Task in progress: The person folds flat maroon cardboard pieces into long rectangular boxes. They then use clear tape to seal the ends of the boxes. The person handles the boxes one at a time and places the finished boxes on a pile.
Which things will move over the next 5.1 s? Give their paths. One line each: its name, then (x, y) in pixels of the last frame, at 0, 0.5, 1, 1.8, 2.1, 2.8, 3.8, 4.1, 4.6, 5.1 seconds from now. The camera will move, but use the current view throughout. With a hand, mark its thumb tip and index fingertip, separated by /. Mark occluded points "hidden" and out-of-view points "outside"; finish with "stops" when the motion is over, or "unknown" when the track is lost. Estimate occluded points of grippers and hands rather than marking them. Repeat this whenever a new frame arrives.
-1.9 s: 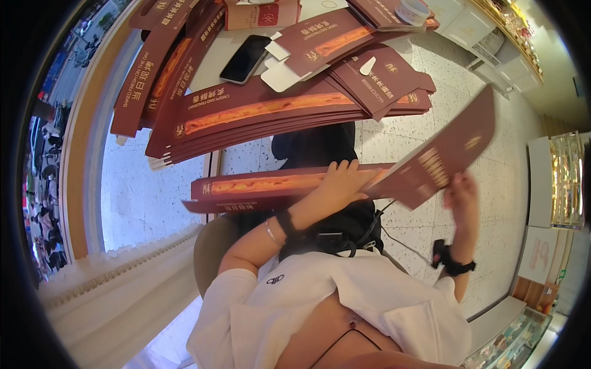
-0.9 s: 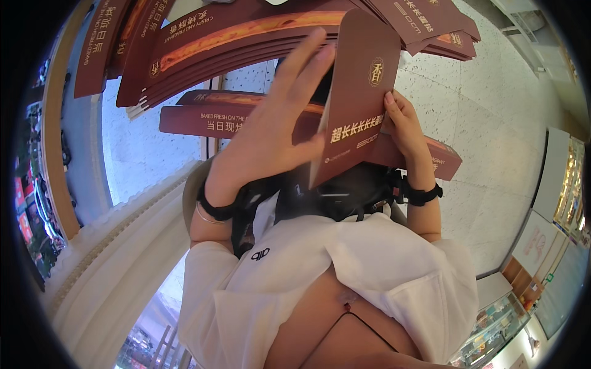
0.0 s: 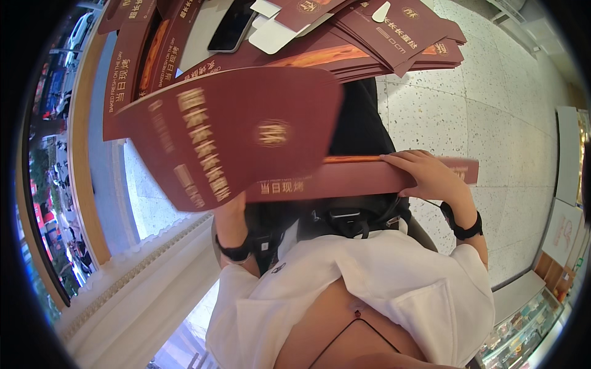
maroon cardboard handle sleeve: (226, 138) (324, 154) (344, 158) (315, 130) (326, 133) (326, 138) (359, 134) (352, 150) (359, 170) (321, 165)
long maroon pastry box: (342, 177) (232, 168) stops
left hand: (241, 138)/(233, 113) (298, 166)/(300, 143) (302, 161)/(322, 137) (349, 200)/(331, 114) (353, 207)/(353, 133) (342, 195)/(356, 158) (328, 190)/(334, 162) (320, 185)/(319, 149) (319, 186)/(342, 156) (274, 136)/(269, 122)
right hand: (401, 190)/(383, 154) (378, 156)/(385, 114) (390, 185)/(389, 150) (374, 186)/(368, 171) (378, 209)/(373, 184) (393, 219)/(395, 172) (418, 180)/(419, 161) (422, 154)/(417, 142) (420, 115)/(402, 129) (400, 151)/(393, 125)

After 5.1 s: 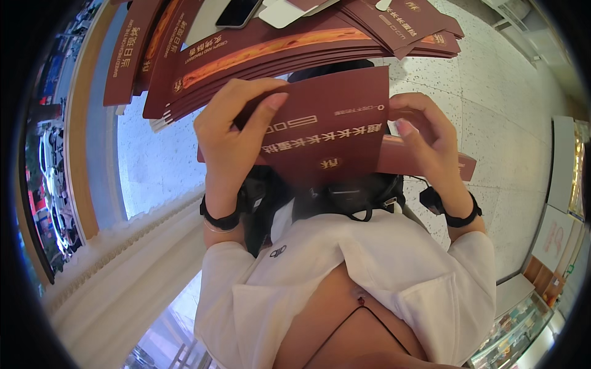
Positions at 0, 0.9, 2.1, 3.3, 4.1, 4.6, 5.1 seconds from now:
maroon cardboard handle sleeve: (323, 127) (349, 102) (369, 114) (351, 185) (350, 173) (307, 120) (311, 47)
left hand: (279, 96)/(276, 82) (329, 115)/(327, 64) (273, 103)/(275, 79) (330, 185)/(306, 163) (328, 187)/(326, 158) (239, 77)/(266, 93) (188, 133)/(178, 103)
right hand: (399, 119)/(392, 96) (369, 107)/(367, 82) (453, 68)/(434, 61) (370, 197)/(348, 140) (402, 185)/(382, 138) (387, 114)/(392, 77) (380, 68)/(367, 69)

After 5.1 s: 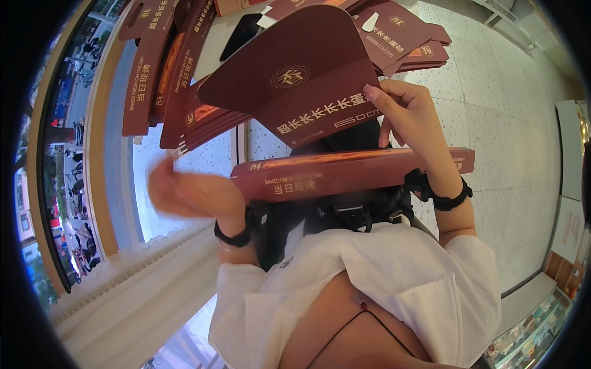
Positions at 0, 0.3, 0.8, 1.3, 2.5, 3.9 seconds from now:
maroon cardboard handle sleeve: (300, 81) (280, 98) (315, 126) (306, 120) (341, 143) (363, 106)
left hand: (202, 166)/(192, 140) (344, 153)/(311, 83) (342, 155)/(338, 103) (336, 163)/(338, 108) (368, 218)/(273, 68) (374, 189)/(389, 159)
right hand: (362, 93)/(354, 94) (353, 120)/(342, 122) (360, 146)/(355, 140) (364, 158)/(356, 139) (395, 109)/(387, 105) (392, 122)/(383, 96)

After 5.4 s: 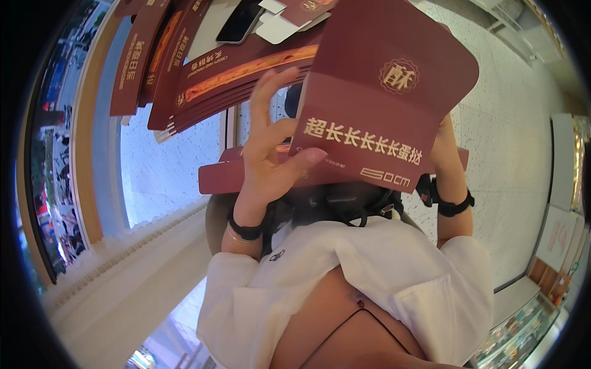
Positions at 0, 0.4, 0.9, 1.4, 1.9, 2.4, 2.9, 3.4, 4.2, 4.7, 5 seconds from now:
maroon cardboard handle sleeve: (379, 106) (374, 114) (355, 95) (331, 112) (336, 123) (358, 119) (348, 146) (363, 150) (124, 211) (123, 212) (142, 168)
long maroon pastry box: (231, 173) (231, 173) (231, 173) (231, 173) (231, 173) (231, 173) (231, 173) (231, 173) (328, 159) (359, 104) (546, 112)
left hand: (324, 151)/(320, 120) (328, 158)/(328, 133) (340, 163)/(338, 143) (324, 161)/(323, 138) (281, 169)/(286, 95) (375, 234)/(336, 64) (363, 181)/(309, 91) (355, 168)/(328, 107) (154, 219)/(102, 226) (145, 224)/(106, 231) (172, 176)/(122, 182)
right hand: (399, 121)/(403, 97) (394, 155)/(390, 118) (378, 150)/(377, 117) (389, 148)/(387, 106) (418, 122)/(394, 112) (419, 120)/(392, 101) (430, 129)/(427, 51) (358, 188)/(365, 94) (348, 169)/(319, 136) (414, 146)/(406, 85) unknown

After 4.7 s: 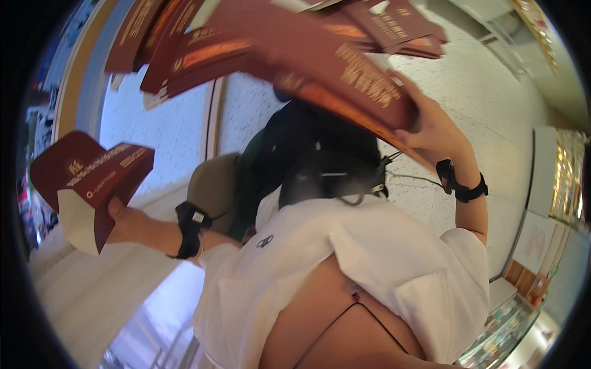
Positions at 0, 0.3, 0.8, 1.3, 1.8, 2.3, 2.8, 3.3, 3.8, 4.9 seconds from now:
maroon cardboard handle sleeve: (92, 184) (115, 138) (201, 128) (238, 96) (271, 94) (288, 114) (313, 130) (316, 126) (339, 136) (301, 143)
long maroon pastry box: (342, 78) (524, 91) (468, 117) (498, 111) (493, 100) (465, 60) (455, 56) (465, 84) (456, 98) (404, 31)
left hand: (112, 196)/(75, 206) (144, 148)/(94, 153) (240, 134)/(160, 102) (280, 128)/(252, 71) (306, 144)/(268, 62) (325, 148)/(306, 56) (341, 161)/(333, 81) (342, 176)/(329, 89) (352, 187)/(351, 100) (325, 144)/(335, 88)
right hand: (396, 128)/(391, 66) (562, 104)/(561, 78) (530, 156)/(532, 123) (553, 183)/(566, 140) (560, 158)/(576, 140) unknown

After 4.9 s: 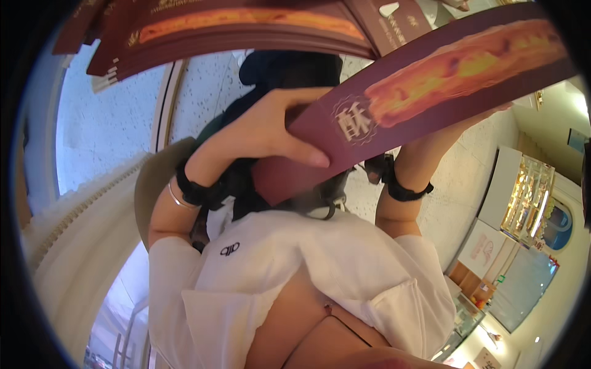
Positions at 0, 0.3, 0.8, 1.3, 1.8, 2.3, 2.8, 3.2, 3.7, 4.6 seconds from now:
maroon cardboard handle sleeve: (295, 157) (319, 101) (324, 27) (312, 7) (307, 27) (299, 31) (314, 43) (359, 49) (368, 33) (381, 18)
long maroon pastry box: (452, 78) (498, 46) (523, 40) (527, 58) (538, 56) (515, 72) (510, 61) (528, 94) (498, 70) (504, 69)
left hand: (327, 168)/(345, 100) (272, 69)/(292, 10) (192, 23)/outside (201, 22)/outside (199, 23)/outside (168, 40)/outside (204, 53)/(219, 8) (212, 75)/outside (254, 78)/(244, 6) (327, 88)/outside
right hand: (506, 93)/(467, 37) (553, 93)/(527, 40) (559, 80)/(518, 19) (524, 69)/(502, 42) unknown

